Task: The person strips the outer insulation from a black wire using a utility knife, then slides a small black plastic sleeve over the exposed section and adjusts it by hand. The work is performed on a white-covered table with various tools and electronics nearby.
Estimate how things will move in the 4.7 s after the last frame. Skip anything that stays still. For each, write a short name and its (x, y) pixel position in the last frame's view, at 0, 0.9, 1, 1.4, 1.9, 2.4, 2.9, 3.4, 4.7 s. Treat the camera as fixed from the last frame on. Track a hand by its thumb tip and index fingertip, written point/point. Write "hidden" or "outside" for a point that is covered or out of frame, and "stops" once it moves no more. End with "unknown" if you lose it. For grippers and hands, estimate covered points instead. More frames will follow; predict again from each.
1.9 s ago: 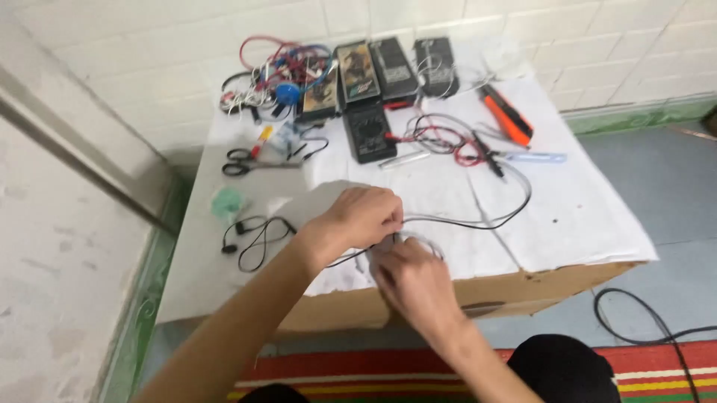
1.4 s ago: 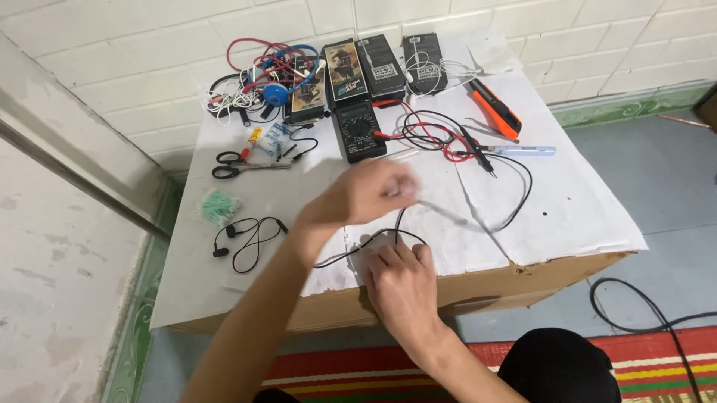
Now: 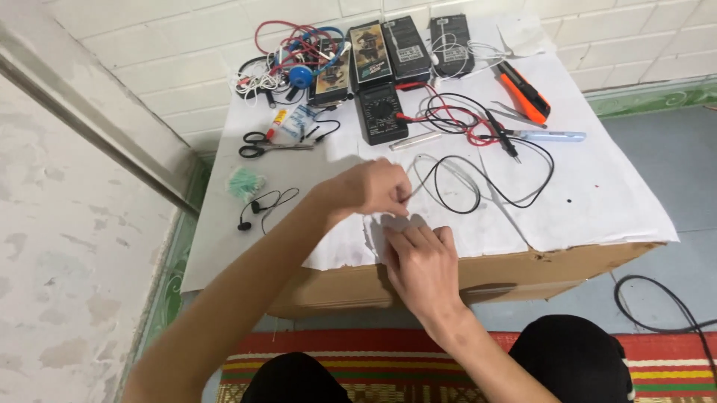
black wired earphones: (409, 197) (421, 196) (412, 209) (432, 204) (380, 201) (398, 199) (388, 182) (391, 182) (395, 182)
green cotton swab: hidden hidden hidden hidden hidden (403, 197) (397, 194) (413, 184) (408, 180)
left hand: (405, 219)/(398, 210) (420, 207)/(419, 205) (427, 204)/(423, 205) (478, 181)/(465, 179) (368, 209)/(366, 203) (388, 204)/(389, 192) (379, 195)/(379, 184) (381, 193)/(383, 178) (386, 191)/(383, 173)
right hand: (389, 243)/(388, 236) (406, 229)/(404, 225) (408, 226)/(405, 228) (404, 223)/(401, 223) (405, 223)/(401, 214) (406, 218)/(405, 201) (404, 215)/(401, 197) (426, 204)/(422, 188) (415, 202)/(412, 183)

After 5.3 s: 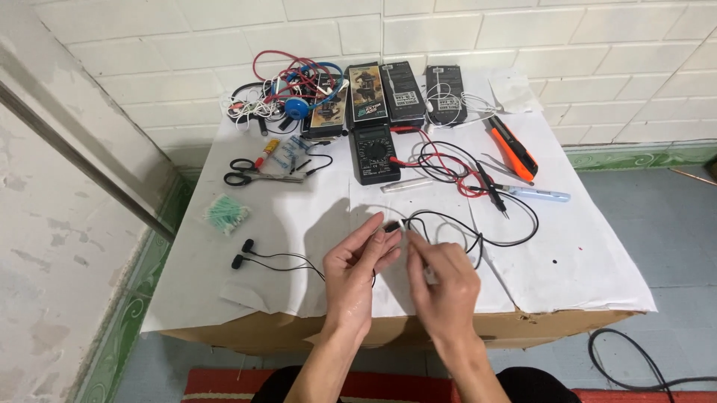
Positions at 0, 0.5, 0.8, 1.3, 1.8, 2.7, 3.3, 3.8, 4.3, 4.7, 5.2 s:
black wired earphones: (391, 227) (395, 233) (400, 234) (405, 226) (406, 230) (404, 234) (409, 238) (399, 232) stops
left hand: (383, 236)/(382, 217) (384, 235)/(391, 223) (394, 239)/(396, 222) (402, 248)/(402, 226) (393, 242)/(393, 230) (396, 241)/(395, 228) (398, 248)/(402, 232) (389, 236)/(387, 223) (391, 235)/(387, 222) (387, 238)/(385, 221) (385, 239)/(384, 218)
right hand: (412, 249)/(408, 232) (411, 249)/(410, 229) (408, 248)/(408, 229) (408, 246)/(407, 228) (410, 252)/(408, 237) (401, 260)/(400, 243) (413, 259)/(412, 245) (419, 249)/(414, 240) stops

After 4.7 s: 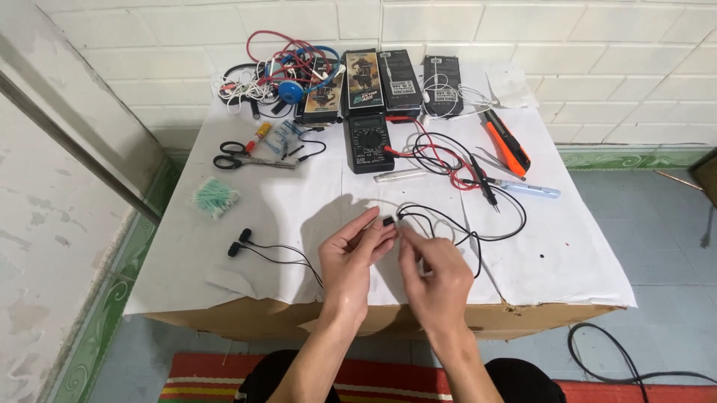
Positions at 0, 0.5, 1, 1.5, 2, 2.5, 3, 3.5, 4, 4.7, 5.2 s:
black wired earphones: (389, 221) (390, 221) (396, 218) (397, 219) (394, 221) (390, 215) (390, 214) (394, 218) (391, 223) (406, 219) (406, 223)
green cotton swab: (398, 224) (400, 221) (412, 214) (399, 226) (408, 221) (399, 223) (405, 214) (393, 224) hidden hidden (471, 211)
left hand: (380, 227)/(379, 210) (378, 229)/(377, 207) (386, 227)/(378, 201) (386, 234)/(370, 197) (384, 231)/(379, 206) (380, 225)/(375, 203) (379, 228)/(354, 190) (383, 236)/(348, 191) (380, 226)/(355, 187) (396, 216)/(397, 191) (397, 226)/(395, 217)
right hand: (403, 244)/(402, 230) (409, 242)/(406, 225) (421, 237)/(419, 221) (409, 243)/(405, 229) (416, 241)/(414, 226) (412, 245)/(409, 228) (415, 237)/(412, 221) (404, 246)/(400, 231) (504, 219)/(506, 214) (411, 228)/(411, 223) (403, 244)/(404, 229)

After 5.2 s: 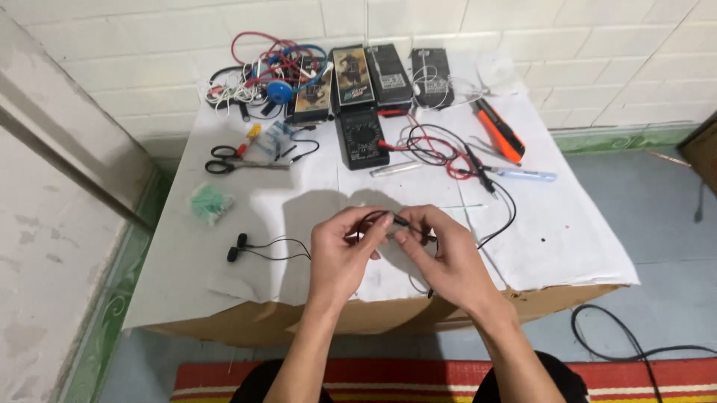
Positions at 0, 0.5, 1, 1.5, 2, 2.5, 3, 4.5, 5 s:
black wired earphones: (399, 219) (401, 215) (401, 224) (396, 224) (390, 224) (394, 215) (361, 220) (384, 253) (385, 252)
orange and black utility knife: (499, 130) (499, 130) (499, 130) (486, 117) (521, 117) (525, 102) (432, 228) (471, 267) (473, 266)
left hand: (390, 223)/(388, 213) (390, 221)/(388, 210) (396, 237)/(398, 222) (386, 230)/(390, 228) (381, 232)/(387, 229) (384, 225)/(390, 220) (355, 231)/(362, 222) (378, 261)/(381, 247) (380, 259)/(381, 245)
right hand: (397, 240)/(397, 225) (406, 226)/(398, 216) (405, 237)/(399, 225) (479, 130)/(503, 138) (527, 139)/(536, 124) (514, 131)/(484, 120) (443, 248)/(436, 212) (456, 280)/(473, 259) (458, 277)/(476, 257)

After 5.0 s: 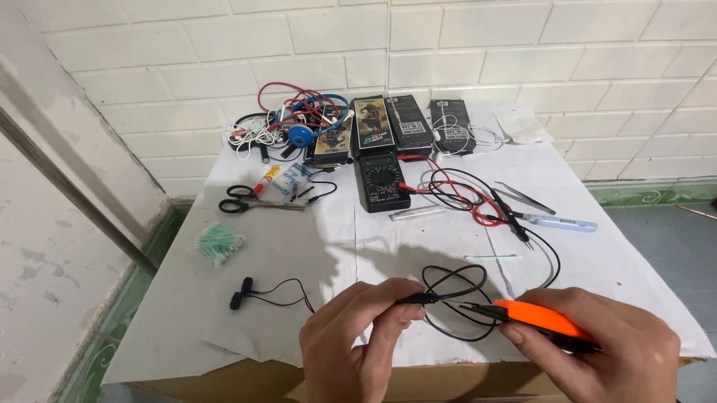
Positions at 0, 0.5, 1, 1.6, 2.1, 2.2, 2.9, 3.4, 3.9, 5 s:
black wired earphones: (421, 298) (418, 294) (418, 291) (402, 261) (394, 249) (392, 247) (399, 247) stops
orange and black utility knife: (531, 320) (533, 319) (532, 315) (473, 264) (526, 297) (533, 290) (468, 259) (463, 270) stops
left hand: (414, 307)/(416, 289) (413, 306)/(420, 293) (407, 309)/(414, 284) (392, 278)/(406, 258) (383, 260)/(394, 250) (382, 253)/(393, 245) (393, 256)/(399, 242) stops
right hand: (507, 336)/(527, 311) (508, 333)/(527, 303) (510, 324)/(532, 294) (477, 273)/(487, 249) (522, 295)/(539, 269) (525, 288)/(538, 273) (458, 256)/(470, 242) (456, 266)/(467, 252) stops

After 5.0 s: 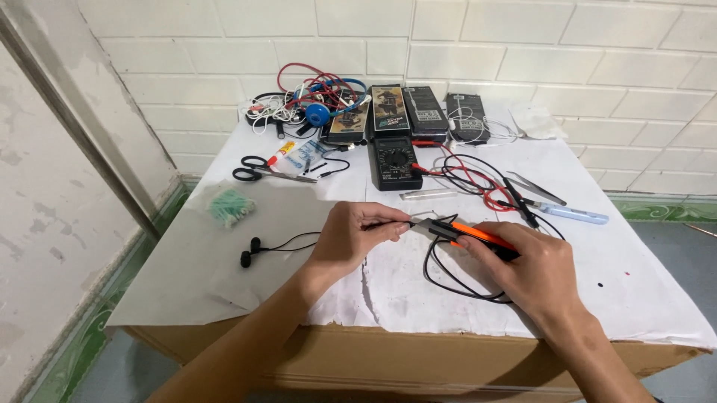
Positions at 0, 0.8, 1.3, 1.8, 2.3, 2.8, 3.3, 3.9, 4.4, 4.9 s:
black wired earphones: (408, 224) (407, 225) (409, 232) (410, 225) (410, 230) (412, 228) (413, 233) (414, 223) (403, 208) (398, 204)
orange and black utility knife: (470, 236) (466, 237) (471, 244) (472, 240) (472, 244) (473, 241) (471, 247) (597, 224) (567, 245) (568, 268)
left hand: (404, 228)/(406, 217) (402, 229)/(406, 218) (405, 233)/(411, 222) (408, 232)/(410, 218) (408, 237)/(412, 221) (408, 232)/(413, 220) (406, 240)/(413, 224) (410, 229)/(417, 225) (396, 206)/(405, 208) (384, 190)/(402, 198)
right hand: (464, 241)/(478, 231) (463, 246)/(473, 234) (465, 248)/(471, 235) (465, 243)/(472, 229) (466, 247)/(471, 233) (467, 245)/(476, 230) (462, 253)/(471, 237) (595, 251)/(622, 205) (562, 266)/(563, 232) (551, 263)/(550, 217)

